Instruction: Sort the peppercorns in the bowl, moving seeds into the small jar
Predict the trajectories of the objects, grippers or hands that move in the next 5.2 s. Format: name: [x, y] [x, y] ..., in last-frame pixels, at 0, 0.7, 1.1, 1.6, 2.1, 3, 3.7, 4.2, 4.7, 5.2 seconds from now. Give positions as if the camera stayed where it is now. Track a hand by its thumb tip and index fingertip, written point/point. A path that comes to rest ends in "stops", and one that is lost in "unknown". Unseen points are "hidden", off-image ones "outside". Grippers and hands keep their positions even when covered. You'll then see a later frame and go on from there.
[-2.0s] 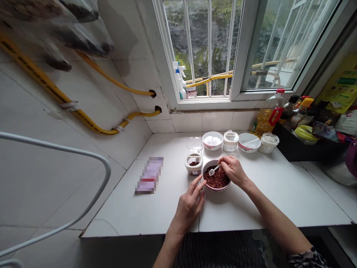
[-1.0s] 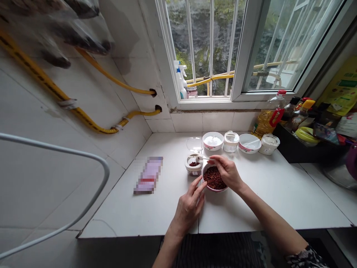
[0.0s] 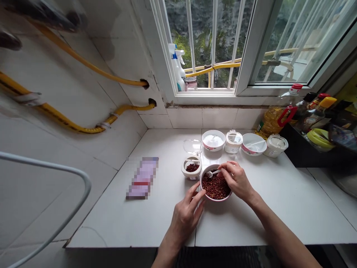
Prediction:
small white plastic spoon: [214, 173] [213, 175] [215, 175] [216, 175] [215, 175] [212, 169] [215, 177] [213, 177] [216, 174] [199, 167]
right hand: [221, 169]/[217, 173] [222, 169]/[218, 173] [225, 166]/[223, 170] [224, 167]/[222, 171] [224, 167]/[221, 171] [225, 165]/[220, 166] [223, 170]/[221, 174] [224, 169]/[221, 172] [227, 165]/[224, 168] [212, 168]/[204, 170]

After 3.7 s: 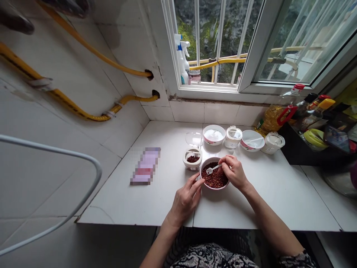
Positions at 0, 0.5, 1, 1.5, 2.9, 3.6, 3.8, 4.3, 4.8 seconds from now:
small white plastic spoon: [213, 169] [212, 169] [214, 166] [200, 158] [207, 153] [210, 169] [213, 167] [213, 168] [211, 170]
right hand: [222, 163]/[219, 166] [222, 161]/[219, 165] [225, 158]/[222, 161] [211, 160]/[204, 161] [219, 155]/[215, 154] [218, 163]/[214, 167] [222, 161]/[218, 163] [221, 161]/[217, 164] [219, 162]/[216, 166]

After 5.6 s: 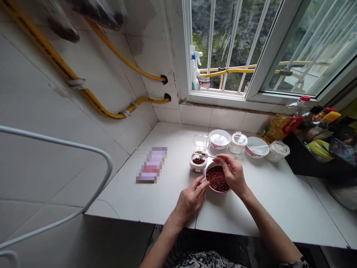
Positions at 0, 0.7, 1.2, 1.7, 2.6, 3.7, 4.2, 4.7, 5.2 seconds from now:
small white plastic spoon: [209, 156] [215, 172] [216, 176] [218, 175] [208, 160] [218, 170] [219, 170] [209, 157] [220, 167]
right hand: [220, 160]/[215, 158] [223, 165]/[219, 169] [225, 168]/[222, 172] [225, 167]/[223, 170] [220, 162]/[213, 162] [226, 164]/[223, 169] [227, 164]/[224, 168] [220, 159]/[214, 157] [230, 160]/[228, 162]

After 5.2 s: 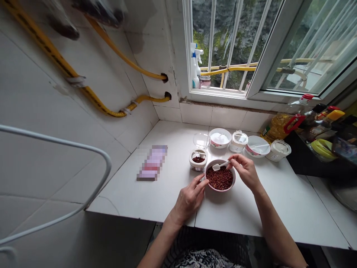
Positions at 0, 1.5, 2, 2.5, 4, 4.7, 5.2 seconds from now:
small white plastic spoon: [220, 165] [219, 173] [217, 162] [209, 157] [219, 169] [208, 156] [216, 171]
right hand: [230, 159]/[228, 161] [225, 164]/[224, 168] [226, 156]/[224, 158] [222, 159]/[216, 158] [228, 162]/[225, 165] [221, 161]/[215, 159] [225, 165]/[220, 169]

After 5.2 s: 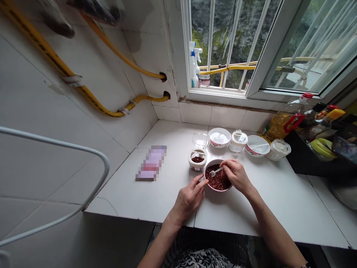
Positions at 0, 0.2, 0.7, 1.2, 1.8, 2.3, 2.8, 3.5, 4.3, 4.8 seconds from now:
small white plastic spoon: [216, 171] [217, 171] [217, 170] [218, 170] [218, 169] [213, 155] [217, 168] [216, 171] [216, 170] [210, 154]
right hand: [224, 165]/[220, 169] [224, 164]/[221, 169] [225, 163]/[222, 168] [226, 163]/[222, 168] [227, 162]/[224, 165] [223, 156]/[218, 156] [225, 163]/[221, 167] [224, 163]/[221, 168] [226, 161]/[223, 165] [221, 157]/[216, 155]

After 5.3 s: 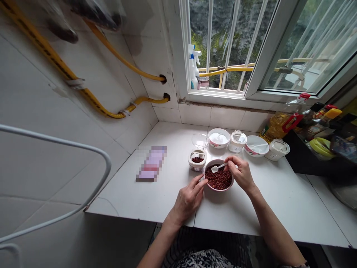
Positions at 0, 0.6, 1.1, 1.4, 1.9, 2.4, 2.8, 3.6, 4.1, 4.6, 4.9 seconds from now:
small white plastic spoon: [219, 167] [217, 172] [217, 171] [215, 165] [206, 157] [213, 172] [216, 171] [215, 172] [215, 175] [217, 172] [216, 166]
right hand: [228, 161]/[224, 165] [225, 163]/[222, 167] [225, 163]/[223, 166] [226, 158]/[223, 160] [217, 162]/[209, 160] [221, 166]/[218, 170] [224, 164]/[221, 168] [224, 164]/[221, 167] [222, 167]/[219, 171] [226, 164]/[223, 167] [226, 159]/[223, 161]

